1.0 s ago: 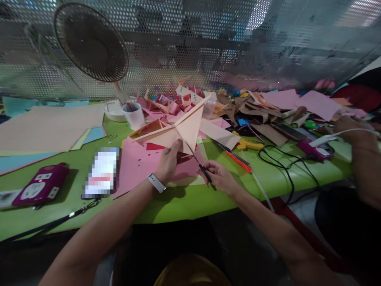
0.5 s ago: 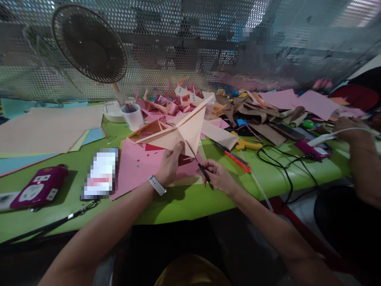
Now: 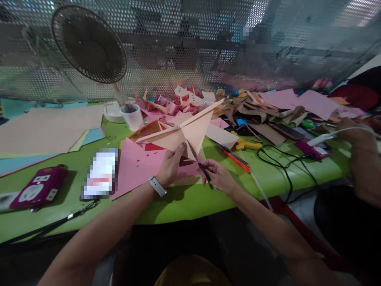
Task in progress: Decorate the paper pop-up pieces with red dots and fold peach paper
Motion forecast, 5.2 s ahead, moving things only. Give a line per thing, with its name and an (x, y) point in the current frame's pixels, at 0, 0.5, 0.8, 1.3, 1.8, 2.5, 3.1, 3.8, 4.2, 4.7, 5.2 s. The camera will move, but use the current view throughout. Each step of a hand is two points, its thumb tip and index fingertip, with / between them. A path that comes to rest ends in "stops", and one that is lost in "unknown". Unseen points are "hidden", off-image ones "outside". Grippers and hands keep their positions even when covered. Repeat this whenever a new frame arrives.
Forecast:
folded peach paper: (183, 134) (187, 136) (189, 137) (190, 138) (190, 140) (190, 142) (190, 142) (169, 128) (171, 131) (181, 139) (188, 172)
black-handled scissors: (200, 165) (201, 164) (203, 163) (203, 162) (203, 162) (203, 163) (203, 163) (221, 150) (207, 139) (204, 140) (204, 140)
left hand: (188, 143)/(182, 159) (191, 146)/(187, 161) (194, 148)/(189, 163) (196, 149)/(193, 164) unknown
right hand: (195, 169)/(201, 171) (195, 170)/(202, 170) (196, 169)/(203, 169) (197, 166)/(203, 168) (198, 169)/(202, 169) (198, 167)/(202, 168) (197, 168)/(201, 169) (214, 160)/(220, 161) (206, 142)/(209, 145) (210, 144)/(204, 130) (199, 170)/(193, 169)

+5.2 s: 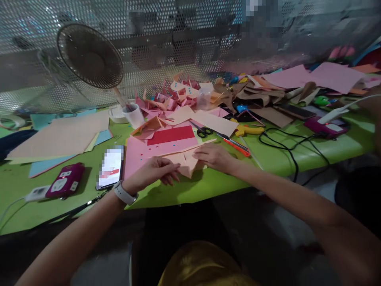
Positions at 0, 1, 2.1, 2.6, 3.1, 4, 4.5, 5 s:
left hand: (180, 164)/(179, 171) (179, 152)/(181, 152) (180, 155)/(181, 153) (182, 163)/(185, 160) (185, 167)/(187, 162) (196, 176)/(189, 161) stops
right hand: (197, 158)/(192, 158) (189, 151)/(190, 153) (192, 152)/(191, 152) stops

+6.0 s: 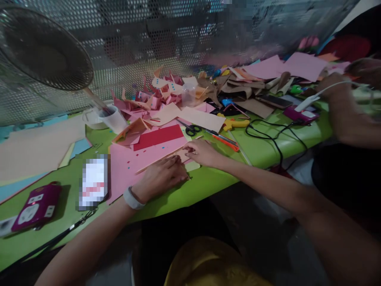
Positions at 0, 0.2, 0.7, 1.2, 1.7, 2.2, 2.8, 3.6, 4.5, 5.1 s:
left hand: (186, 178)/(183, 163) (185, 177)/(183, 164) (187, 177)/(184, 159) (188, 182)/(182, 160) (186, 180)/(184, 162) (185, 179)/(184, 161) (182, 176)/(181, 164) (183, 175)/(182, 163) (187, 182)/(186, 163) (191, 187)/(187, 165)
right hand: (187, 154)/(184, 150) (184, 153)/(185, 152) (184, 155)/(185, 154) (186, 159)/(181, 152) (186, 170)/(181, 158) (186, 170)/(181, 158) (186, 170)/(181, 158) (186, 170)/(181, 158) (186, 172)/(181, 157) (195, 154)/(195, 147)

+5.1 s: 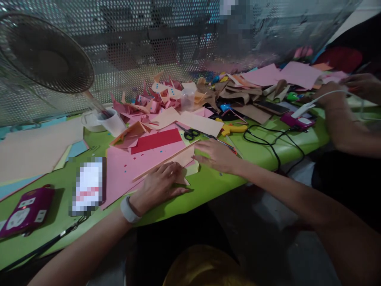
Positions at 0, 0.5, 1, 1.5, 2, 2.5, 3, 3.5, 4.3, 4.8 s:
folded peach paper: (182, 160) (181, 161) (183, 160) (178, 169) (181, 167) (176, 166) (175, 166) (173, 168) (169, 168) (171, 165)
left hand: (188, 193)/(185, 170) (188, 192)/(183, 168) (188, 192)/(185, 169) (187, 162)/(175, 168) (190, 167)/(174, 178) (172, 170)/(168, 155) (174, 181)/(170, 159) (175, 182)/(171, 160) (160, 169)/(166, 160) (168, 181)/(177, 175)
right hand: (192, 158)/(193, 152) (181, 168)/(192, 168) (193, 161)/(203, 160) (186, 168)/(197, 165) (185, 168)/(195, 165) (187, 170)/(198, 168) (181, 178)/(198, 177) (182, 175)/(179, 170) (173, 169)/(177, 170) (177, 164)/(175, 161)

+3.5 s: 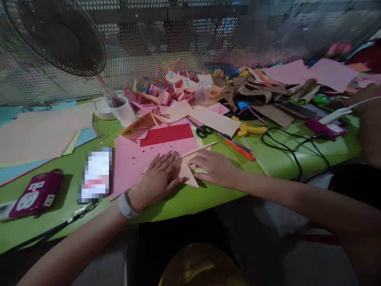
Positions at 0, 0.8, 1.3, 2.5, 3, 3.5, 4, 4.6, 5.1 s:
left hand: (184, 181)/(182, 157) (170, 166)/(176, 157) (178, 180)/(187, 173) (185, 188)/(189, 173) (186, 189)/(190, 173) (189, 191)/(189, 172) (189, 194)/(189, 175) stops
right hand: (193, 174)/(190, 169) (183, 167)/(187, 168) (188, 162)/(186, 159) (187, 170)/(184, 160) (196, 167)/(188, 162) (196, 167)/(188, 162) (197, 168)/(190, 164) (190, 171)/(200, 174) (187, 174)/(199, 175)

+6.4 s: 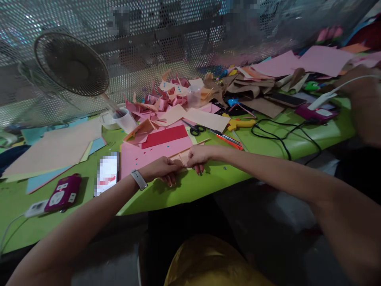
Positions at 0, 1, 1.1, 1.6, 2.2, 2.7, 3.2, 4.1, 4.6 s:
folded peach paper: (180, 160) (172, 161) (174, 161) (176, 161) (168, 150) (167, 148) (167, 151) (168, 153) (169, 153)
left hand: (190, 167)/(178, 177) (173, 157)/(165, 165) (175, 155)/(169, 155) (172, 159)/(172, 153) (174, 150)/(173, 149) (171, 149)/(171, 145) (167, 142)/(172, 143) (171, 151)/(173, 146) (172, 153)/(175, 148)
right hand: (186, 168)/(189, 170) (183, 150)/(186, 150) (183, 150)/(184, 147) (183, 148)/(182, 149) (183, 143)/(170, 140) (181, 146)/(171, 144) (181, 148)/(172, 146) (182, 157)/(170, 149) (182, 154)/(170, 150)

